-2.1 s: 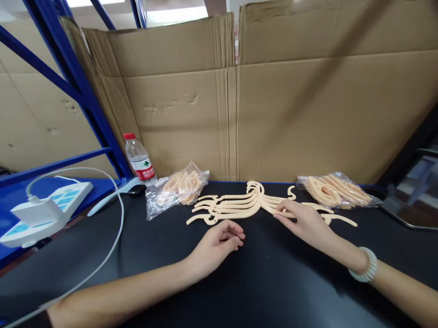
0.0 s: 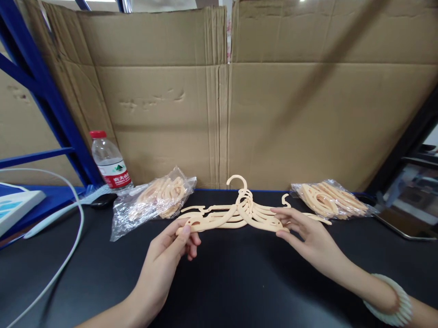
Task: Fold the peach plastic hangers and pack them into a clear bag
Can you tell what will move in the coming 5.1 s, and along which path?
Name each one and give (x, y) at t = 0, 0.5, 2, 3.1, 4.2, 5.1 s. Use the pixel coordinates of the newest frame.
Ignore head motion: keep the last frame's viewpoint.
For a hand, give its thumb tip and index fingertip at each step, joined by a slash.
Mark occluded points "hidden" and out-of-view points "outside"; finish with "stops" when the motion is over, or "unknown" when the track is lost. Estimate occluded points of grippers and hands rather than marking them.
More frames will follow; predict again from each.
peach folding plastic hanger: (243, 214) (249, 281) (241, 293) (241, 274) stops
peach folding plastic hanger: (250, 210) (250, 210) (250, 210) (250, 210) (267, 191) (246, 211)
left hand: (196, 224)/(197, 235) (224, 248)/(219, 262) (231, 265)/(232, 244) (229, 281)/(241, 241) (207, 238)/(196, 210) (211, 238)/(213, 239)
right hand: (278, 228)/(272, 211) (275, 234)/(270, 232) (255, 287)/(238, 259) (277, 238)/(265, 232) (293, 211)/(294, 209) (300, 213)/(290, 212)

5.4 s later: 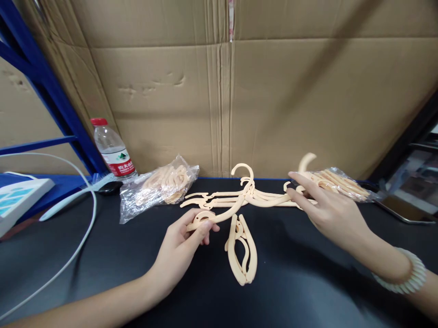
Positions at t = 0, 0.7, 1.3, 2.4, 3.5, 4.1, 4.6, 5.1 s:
peach folding plastic hanger: (242, 251) (242, 251) (242, 251) (242, 251) (242, 251) (244, 249) (243, 244) (240, 240)
peach folding plastic hanger: (246, 196) (242, 194) (253, 251) (252, 276) (264, 294) (283, 249) (275, 248) (270, 244)
left hand: (213, 219)/(215, 224) (214, 220)/(214, 223) (232, 237)/(231, 245) (242, 251)/(245, 257) (258, 260)/(251, 247) (237, 262)/(250, 257) (244, 309)/(261, 278) outside/(260, 258)
right hand: (309, 195)/(292, 192) (290, 203)/(285, 196) (276, 230)/(279, 226) (269, 293)/(244, 274) (247, 251)/(245, 244) (269, 218)/(264, 209) (269, 232)/(262, 212) (258, 277)/(251, 227)

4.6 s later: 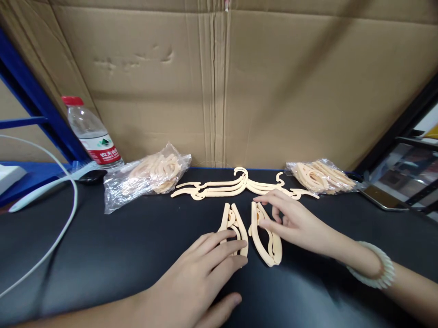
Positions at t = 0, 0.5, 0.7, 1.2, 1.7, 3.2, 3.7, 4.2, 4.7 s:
peach folding plastic hanger: (245, 184) (245, 184) (245, 184) (245, 184) (248, 174) (240, 180) (239, 183) (237, 180) (241, 184)
left hand: (233, 293)/(251, 263) (241, 324)/(250, 245) (233, 316)/(246, 243) (213, 225)/(221, 212) (206, 209)/(207, 210) (202, 204)/(201, 192) (201, 201)/(200, 190) (202, 202)/(200, 190) (198, 199)/(192, 187)
right hand: (260, 220)/(254, 201) (248, 262)/(242, 216) (245, 263)/(242, 211) (279, 195)/(279, 194) (285, 184)/(285, 186) (291, 187)/(279, 185) (290, 187)/(275, 187) (283, 192)/(279, 180) (296, 174)/(293, 174)

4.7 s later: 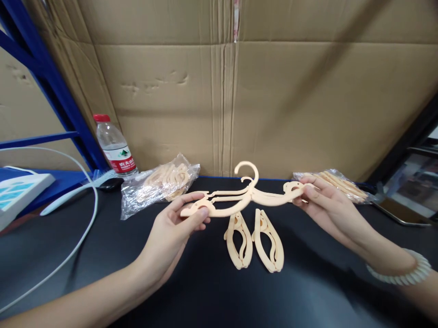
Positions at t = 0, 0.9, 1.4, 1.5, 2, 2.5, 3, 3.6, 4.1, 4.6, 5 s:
peach folding plastic hanger: (250, 193) (248, 235) (246, 240) (246, 240) (247, 250) (216, 240) (210, 236) (211, 238) (213, 235) stops
peach folding plastic hanger: (251, 190) (251, 190) (251, 190) (251, 190) (251, 190) (251, 190) (251, 190) (251, 190) (251, 190) (253, 189) (262, 165)
left hand: (210, 207)/(204, 195) (227, 228)/(224, 218) (226, 227)/(225, 222) (226, 228)/(227, 225) (231, 235)/(231, 225) (218, 216)/(214, 206) (212, 245)/(224, 210) (204, 257)/(231, 239) (209, 214)/(215, 210) (200, 209)/(203, 206) (204, 205)/(203, 194)
right hand: (303, 185)/(300, 184) (277, 244)/(260, 229) (273, 274)/(248, 244) (274, 276)/(249, 245) (276, 292)/(248, 258) (280, 224)/(265, 207) (283, 205)/(274, 200) (292, 193)/(284, 189) (293, 203)/(289, 200) (290, 201)/(289, 203) (299, 188)/(298, 192)

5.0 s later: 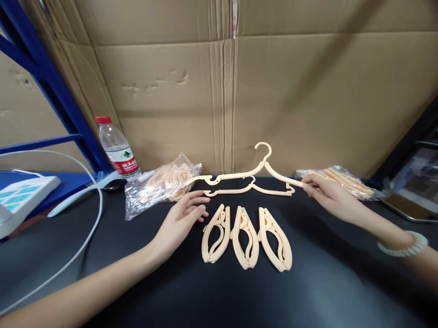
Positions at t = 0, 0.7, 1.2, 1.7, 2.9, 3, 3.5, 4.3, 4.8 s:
peach folding plastic hanger: (264, 163) (242, 189) (242, 190) (240, 191) (249, 242) (249, 242) (256, 255) (300, 214) (302, 229)
left hand: (206, 204)/(205, 194) (215, 209)/(213, 199) (217, 211)/(214, 204) (215, 208)/(215, 203) (234, 231)/(223, 238) (234, 232)/(226, 238) (240, 240)/(236, 245) (237, 239)/(236, 229) (228, 225)/(225, 214)
right hand: (303, 185)/(302, 189) (293, 201)/(286, 202) (308, 197)/(288, 193) (295, 197)/(288, 190) (280, 263)/(254, 237) (277, 265)/(253, 233) (285, 295)/(257, 248) (301, 202)/(285, 195) (303, 224)/(285, 213)

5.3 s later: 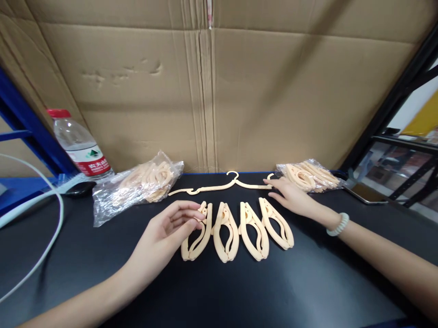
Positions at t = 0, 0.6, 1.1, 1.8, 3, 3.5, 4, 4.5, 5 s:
peach folding plastic hanger: (235, 181) (243, 171) (234, 168) (225, 191) (228, 190) (226, 187) (235, 209) (220, 234) (223, 236)
left hand: (201, 218)/(200, 211) (192, 212)/(191, 204) (188, 207)/(174, 180) (202, 226)/(198, 206) (191, 208)/(196, 209) (186, 206)/(188, 206) (190, 214)/(187, 222) (206, 228)/(206, 229) (209, 238)/(212, 239)
right hand: (271, 190)/(263, 181) (272, 184)/(268, 186) (276, 186)/(269, 184) (272, 196)/(264, 195) (277, 190)/(263, 190) (272, 192)/(270, 183) (280, 176)/(281, 184) (253, 254)/(230, 231) (256, 271)/(235, 229)

